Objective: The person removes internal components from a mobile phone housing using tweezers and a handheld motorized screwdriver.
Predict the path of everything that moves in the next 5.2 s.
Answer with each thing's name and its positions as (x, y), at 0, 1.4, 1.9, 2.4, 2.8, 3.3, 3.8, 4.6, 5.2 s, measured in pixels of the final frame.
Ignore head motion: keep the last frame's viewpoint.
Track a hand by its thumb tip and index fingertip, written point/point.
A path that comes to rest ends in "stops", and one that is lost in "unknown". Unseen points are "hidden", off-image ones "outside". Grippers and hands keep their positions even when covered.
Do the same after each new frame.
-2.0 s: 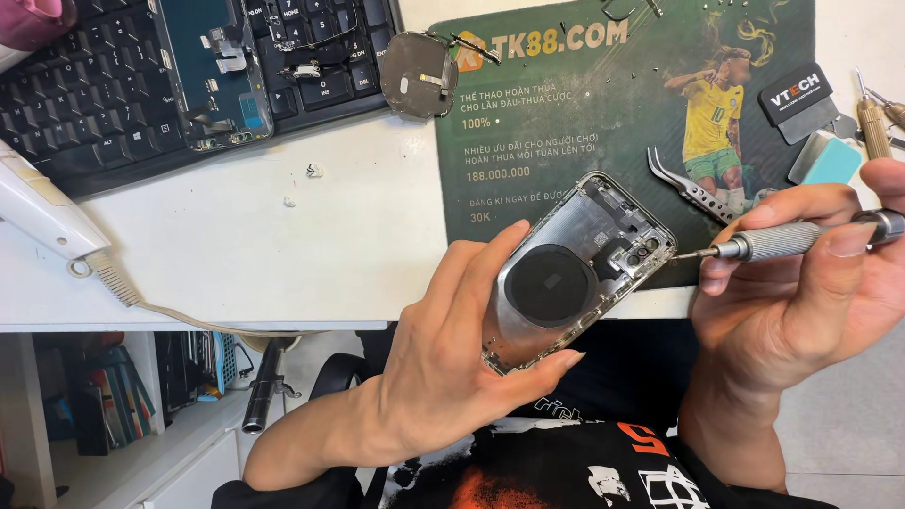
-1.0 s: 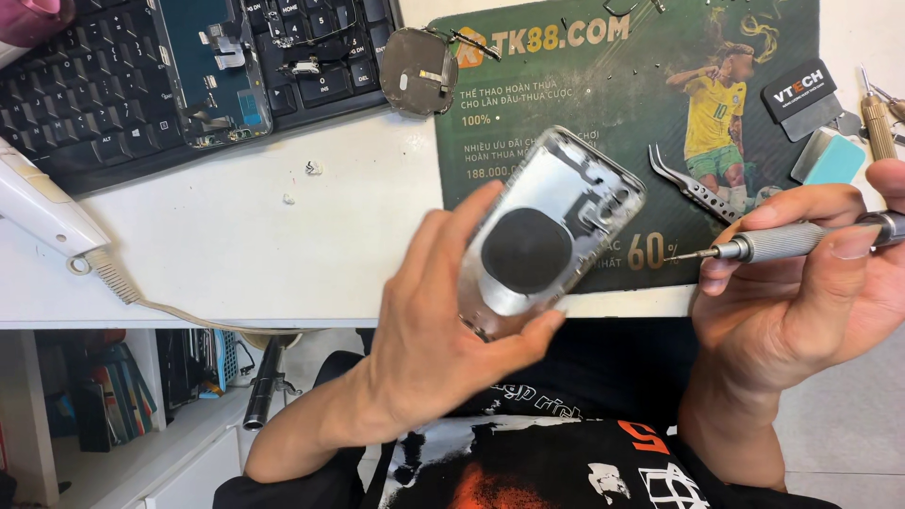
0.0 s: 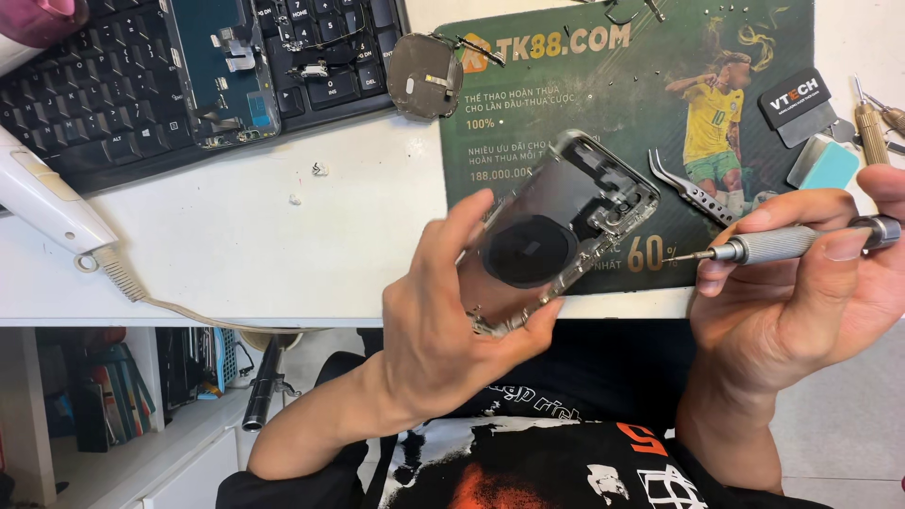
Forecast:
open phone housing: (549, 235) (531, 213) (564, 204) (562, 217) (563, 204) (530, 209) (529, 210) (535, 213) (538, 192)
silver screwdriver: (786, 243) (775, 201) (859, 164) (900, 132) (845, 139) stops
curved metal tweezers: (693, 192) (693, 192) (693, 192) (693, 192) (742, 173) (694, 256) (653, 273) (656, 273) (679, 255)
left hand: (549, 298)/(481, 211) (513, 273)/(516, 162) (570, 275)/(541, 198) (571, 243)/(550, 186) (573, 229)/(557, 167) (554, 227)/(545, 170) (553, 225)/(545, 169) (560, 229)/(550, 169) (551, 213)/(535, 162)
right hand: (843, 231)/(854, 190) (697, 206)/(701, 181) (797, 172)/(779, 162) (820, 153)/(817, 134) (744, 177)/(743, 165) (672, 263)/(691, 229) (653, 247)/(638, 265) (654, 248)/(628, 267) (684, 250)/(673, 252)

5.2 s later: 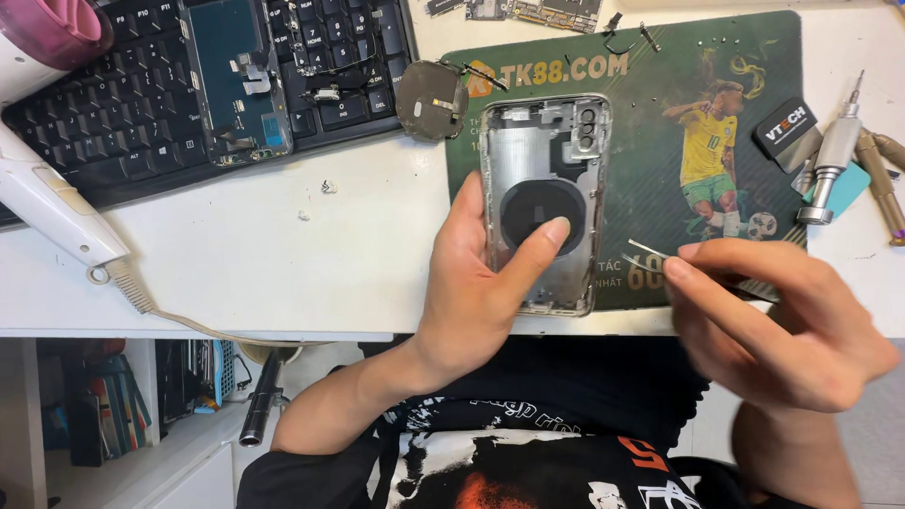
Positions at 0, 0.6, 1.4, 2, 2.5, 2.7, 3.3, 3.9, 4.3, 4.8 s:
open phone housing: (542, 205) (563, 209) (562, 209) (562, 211) (559, 212) (560, 213) (546, 246) (549, 250) (562, 269) (578, 281)
silver screwdriver: (834, 150) (834, 150) (834, 150) (834, 150) (834, 150) (834, 150) (834, 150) (870, 200) (763, 225) (771, 232)
curved metal tweezers: (676, 266) (650, 245) (641, 245) (834, 111) (840, 105) outside (877, 155) (850, 181) stops
left hand: (555, 225)/(539, 177) (561, 235)/(531, 228) (558, 234)/(533, 218) (562, 236)/(533, 224) (559, 236)/(534, 227) (553, 236)/(542, 207) (529, 269)/(527, 204) (545, 324)/(532, 246) (562, 436)/(495, 298) (593, 397)/(585, 300)
right hand: (681, 261)/(671, 264) (665, 260)/(639, 241) (679, 254)/(635, 238) (788, 85)/(778, 79) (810, 104)/(801, 75) (877, 147)/(899, 100) (846, 179)/(820, 132) (855, 246)/(885, 196) (771, 275)/(817, 265) (771, 280)/(870, 272)

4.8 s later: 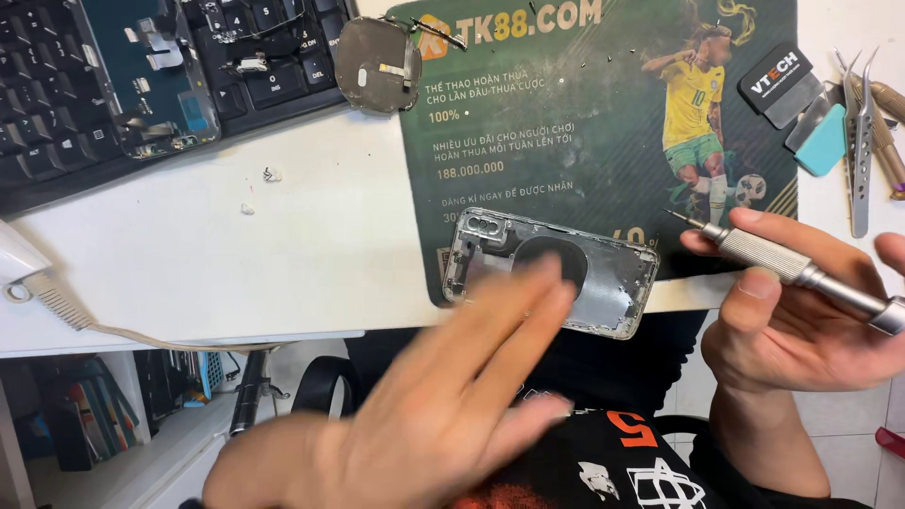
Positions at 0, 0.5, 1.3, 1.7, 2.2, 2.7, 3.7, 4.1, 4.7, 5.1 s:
open phone housing: (550, 273) (577, 269) (584, 267) (583, 267) (576, 267) (568, 272) (571, 274) stops
silver screwdriver: (786, 266) (692, 312) (640, 285) (633, 285) (591, 249) (592, 260) (629, 283) (636, 281) (790, 210) (758, 195)
left hand: (571, 396)/(557, 298) (613, 333)/(568, 223) (614, 330)/(574, 223) (611, 329)/(575, 223) (595, 328)/(571, 225) (598, 339)/(573, 213) (602, 359)/(578, 209) (604, 352)/(579, 212) (602, 340)/(578, 216) (606, 340)/(578, 216)
right hand: (760, 258)/(870, 248) (671, 323)/(751, 345) (652, 321)/(679, 322) (644, 322)/(661, 321) (602, 330)/(596, 275) (607, 325)/(603, 283) (622, 323)/(625, 292) (645, 312)/(649, 287) (763, 211)/(784, 203) (741, 165)/(705, 109)

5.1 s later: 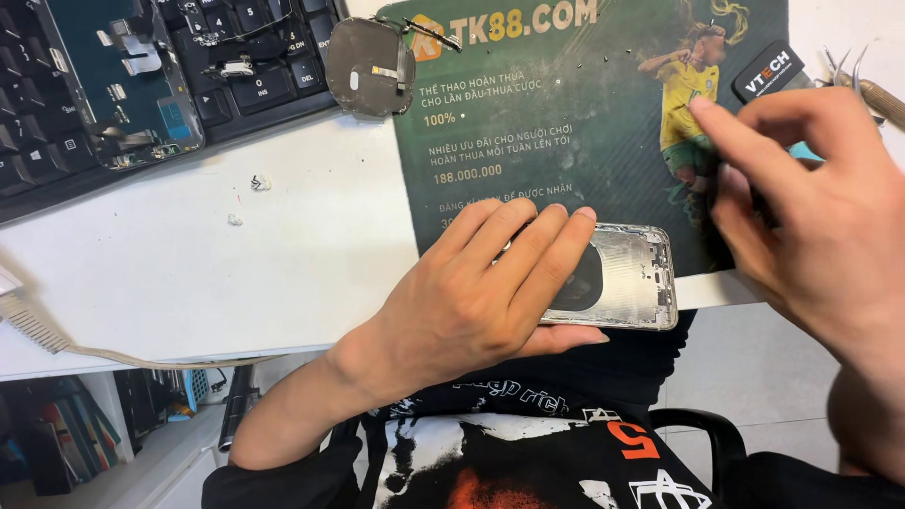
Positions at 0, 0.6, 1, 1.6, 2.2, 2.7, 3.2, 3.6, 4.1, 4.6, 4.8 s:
open phone housing: (580, 276) (578, 277) (578, 276) (571, 260) (565, 252) (575, 262) (541, 251) (618, 307) (576, 276) (579, 266) (570, 267)
silver screwdriver: (756, 191) (757, 164) (767, 163) (778, 162) (719, 274) (748, 248) (683, 246) (700, 231) (680, 197) (665, 257) (644, 279)
small metal bracket: hidden (684, 123) (682, 114) (681, 103) stops
left hand: (611, 341)/(579, 216) (607, 342)/(580, 215) (608, 341)/(580, 215) (609, 323)/(566, 202) (607, 317)/(535, 180) (607, 333)/(542, 201) (562, 320)/(522, 249) (536, 380)/(457, 163) (555, 333)/(500, 201) (569, 335)/(496, 229) (570, 329)/(499, 225)
right hand: (734, 161)/(699, 106) (721, 154)/(696, 103) (718, 167)/(672, 111) (743, 157)/(716, 111) (689, 258)/(688, 242) (677, 241)/(692, 210) (628, 255)/(621, 218) (639, 257)/(619, 241) (627, 204)/(612, 187) (632, 277)/(668, 241) (611, 286)/(664, 257)

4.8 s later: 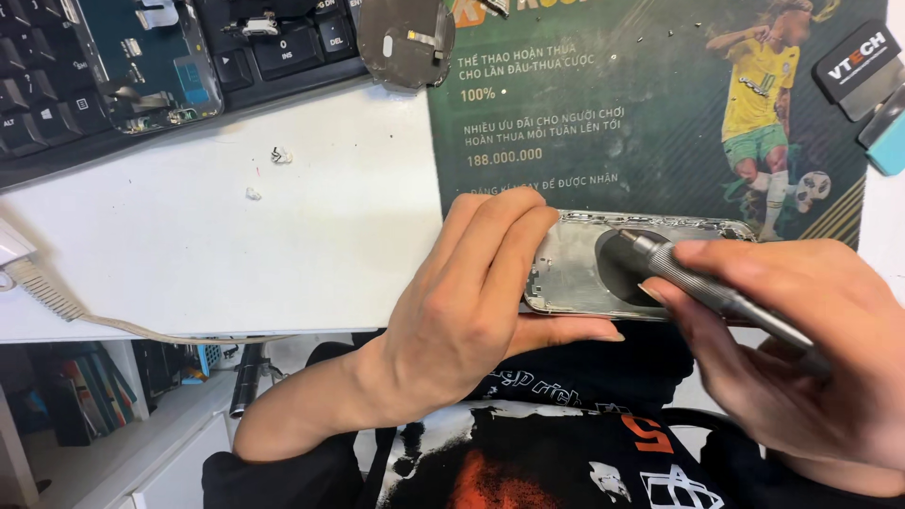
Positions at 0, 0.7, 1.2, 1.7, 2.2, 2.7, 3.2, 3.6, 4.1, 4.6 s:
open phone housing: (622, 269) (645, 271) (641, 269) (640, 268) (643, 272) (649, 274) (649, 275) (647, 273) (644, 272) (634, 275)
silver screwdriver: (700, 286) (654, 317) (598, 298) (589, 291) (575, 285) (586, 325) (612, 356) (608, 352) (600, 350) (650, 303)
left hand: (618, 338)/(541, 217) (612, 334)/(529, 176) (590, 340)/(520, 172) (582, 338)/(519, 188) (534, 343)/(531, 188) (553, 360)/(527, 188) (580, 364)/(539, 197) (581, 349)/(541, 192) (581, 349)/(538, 191) (581, 337)/(565, 203)
right hand: (657, 289)/(730, 264) (653, 354)/(676, 351) (605, 370)/(601, 347) (587, 365)/(584, 341) (540, 358)/(531, 315) (561, 359)/(533, 327) (582, 365)/(569, 341) (582, 356)/(569, 337) (586, 368)/(559, 332) (678, 376)/(649, 345)

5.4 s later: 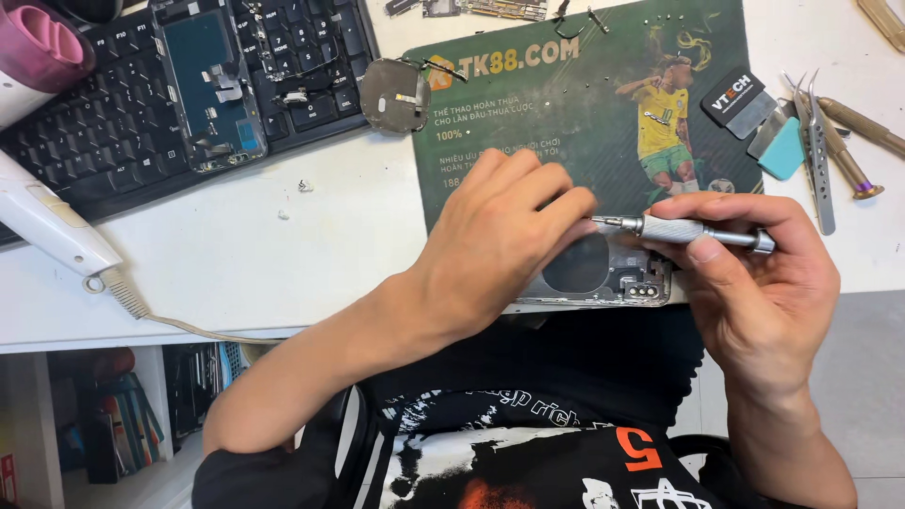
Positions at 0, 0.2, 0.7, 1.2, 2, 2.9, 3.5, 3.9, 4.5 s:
open phone housing: (573, 266) (573, 266) (573, 266) (570, 264) (567, 264) (571, 263) (556, 264) (586, 247) (584, 278)
silver screwdriver: (682, 230) (703, 227) (766, 209) (640, 241) (624, 237) (770, 181) (773, 180) (798, 183) (790, 180)
left hand: (593, 217)/(567, 215) (599, 202)/(561, 202) (600, 149)/(599, 115) (529, 262)/(516, 219) (509, 208)/(511, 235) (547, 117)/(523, 138) (540, 324)/(545, 220) (566, 292)/(539, 243) (541, 302)/(543, 275)
right hand: (691, 240)/(701, 215) (711, 240)/(724, 213) (768, 220)/(799, 197) (647, 247)/(664, 212) (629, 241)/(634, 209) (783, 193)/(806, 159) (791, 195)/(817, 151) (817, 199)/(841, 156) (811, 197)/(835, 153)

